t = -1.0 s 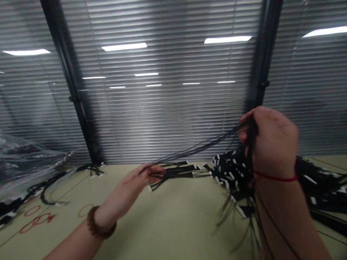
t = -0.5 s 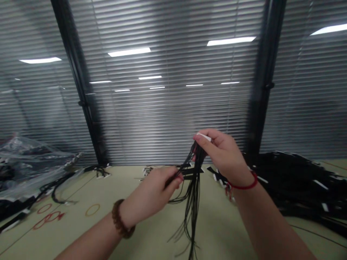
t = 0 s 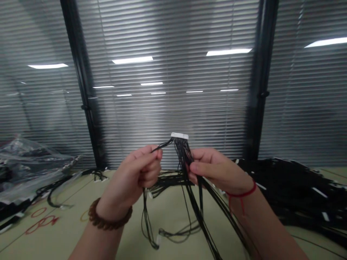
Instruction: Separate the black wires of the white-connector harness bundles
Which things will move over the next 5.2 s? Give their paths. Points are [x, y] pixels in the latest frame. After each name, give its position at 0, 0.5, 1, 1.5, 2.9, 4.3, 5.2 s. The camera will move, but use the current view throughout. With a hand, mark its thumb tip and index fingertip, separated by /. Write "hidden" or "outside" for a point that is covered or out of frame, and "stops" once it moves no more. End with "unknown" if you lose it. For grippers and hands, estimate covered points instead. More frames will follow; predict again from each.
black wire harness with white connectors: [185, 170] [174, 178] [174, 177] [180, 181] [172, 191] [139, 163] [172, 195]
left hand: [164, 155]/[162, 163] [170, 156]/[165, 171] [168, 155]/[168, 160] [171, 162]/[172, 162] [179, 163]/[177, 166] [136, 143]/[132, 151] [180, 163]/[178, 181]
right hand: [186, 165]/[185, 170] [174, 169]/[177, 178] [179, 157]/[180, 170] [175, 168]/[177, 163] [175, 168]/[179, 172] [204, 142]/[198, 135] [184, 159]/[174, 155]

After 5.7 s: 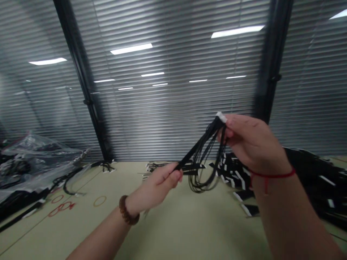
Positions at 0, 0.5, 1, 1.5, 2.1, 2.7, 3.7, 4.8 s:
black wire harness with white connectors: [205, 150] [205, 229] [197, 235] [186, 240] [180, 234] [179, 233] [180, 226] [180, 238]
right hand: [215, 123]/[217, 131] [187, 188]/[185, 190] [178, 213]/[180, 217] [174, 226]/[176, 233] [183, 244]/[177, 222] [179, 218]/[180, 218] [177, 213]/[178, 218] [177, 213]/[180, 221]

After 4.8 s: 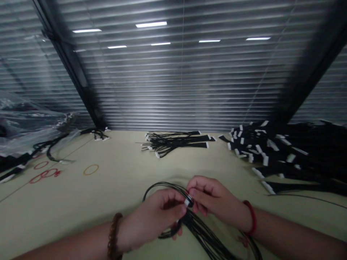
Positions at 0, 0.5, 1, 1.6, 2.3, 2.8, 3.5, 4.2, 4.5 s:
black wire harness with white connectors: [191, 218] [184, 208] [182, 207] [183, 214] [184, 210] [183, 213] [183, 218] [183, 217] [184, 222]
left hand: [193, 207]/[190, 211] [183, 188]/[178, 197] [183, 188]/[178, 198] [190, 195]/[179, 206] [187, 192]/[180, 203] [186, 193]/[180, 204] [188, 199]/[178, 210] [188, 197]/[180, 208] [189, 203]/[181, 212]
right hand: [187, 190]/[188, 197] [211, 176]/[211, 181] unknown

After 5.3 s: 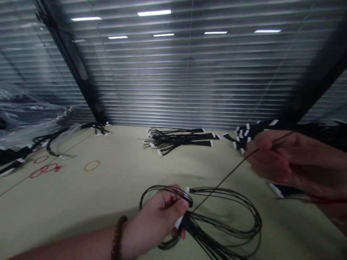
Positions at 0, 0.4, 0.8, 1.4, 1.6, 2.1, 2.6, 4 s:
black wire harness with white connectors: [191, 220] [193, 220] [190, 223] [191, 227] [191, 228] [195, 217] [186, 205] [189, 218]
left hand: [194, 200]/[185, 211] [197, 203]/[186, 212] [199, 204]/[186, 214] [199, 212]/[184, 222] [200, 213]/[187, 221] [197, 204]/[195, 211] [186, 189]/[186, 182] [195, 204]/[195, 201]
right hand: [273, 152]/[269, 159] [281, 136]/[265, 150] [216, 208]/[216, 221] [213, 210]/[214, 224] [208, 214]/[200, 211] [200, 201]/[195, 205] [220, 200]/[210, 191] [200, 222]/[192, 238]

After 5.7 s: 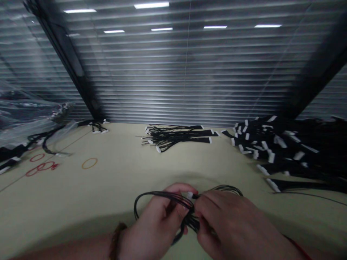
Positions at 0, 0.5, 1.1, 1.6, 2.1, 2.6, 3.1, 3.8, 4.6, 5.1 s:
black wire harness with white connectors: [191, 218] [188, 205] [187, 208] [187, 211] [188, 214] [184, 201] [181, 198] [186, 207] stops
left hand: [195, 200]/[194, 196] [188, 187]/[188, 185] [185, 192]/[188, 185] [187, 195]/[190, 192] [194, 198]/[193, 195] [182, 185]/[182, 179] [180, 182]/[181, 174] [190, 193]/[189, 188] [189, 189]/[189, 187] [188, 187]/[188, 185]

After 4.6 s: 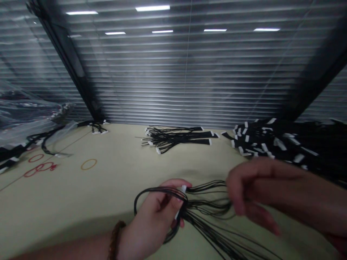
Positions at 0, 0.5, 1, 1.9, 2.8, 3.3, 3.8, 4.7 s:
black wire harness with white connectors: [188, 209] [188, 208] [187, 212] [189, 218] [183, 202] [185, 208] [187, 207] [188, 213]
left hand: [189, 191]/[188, 189] [188, 189]/[188, 187] [186, 199]/[188, 190] [193, 204]/[196, 197] [183, 185]/[183, 181] [185, 190]/[186, 186] [189, 191]/[187, 186] [191, 204]/[192, 196]
right hand: [238, 171]/[227, 198] [310, 98]/[299, 99] [207, 202]/[210, 218] [205, 206]/[203, 216] [226, 210]/[227, 222] [214, 189]/[206, 196] [334, 100]/[276, 122] [211, 210]/[210, 230]

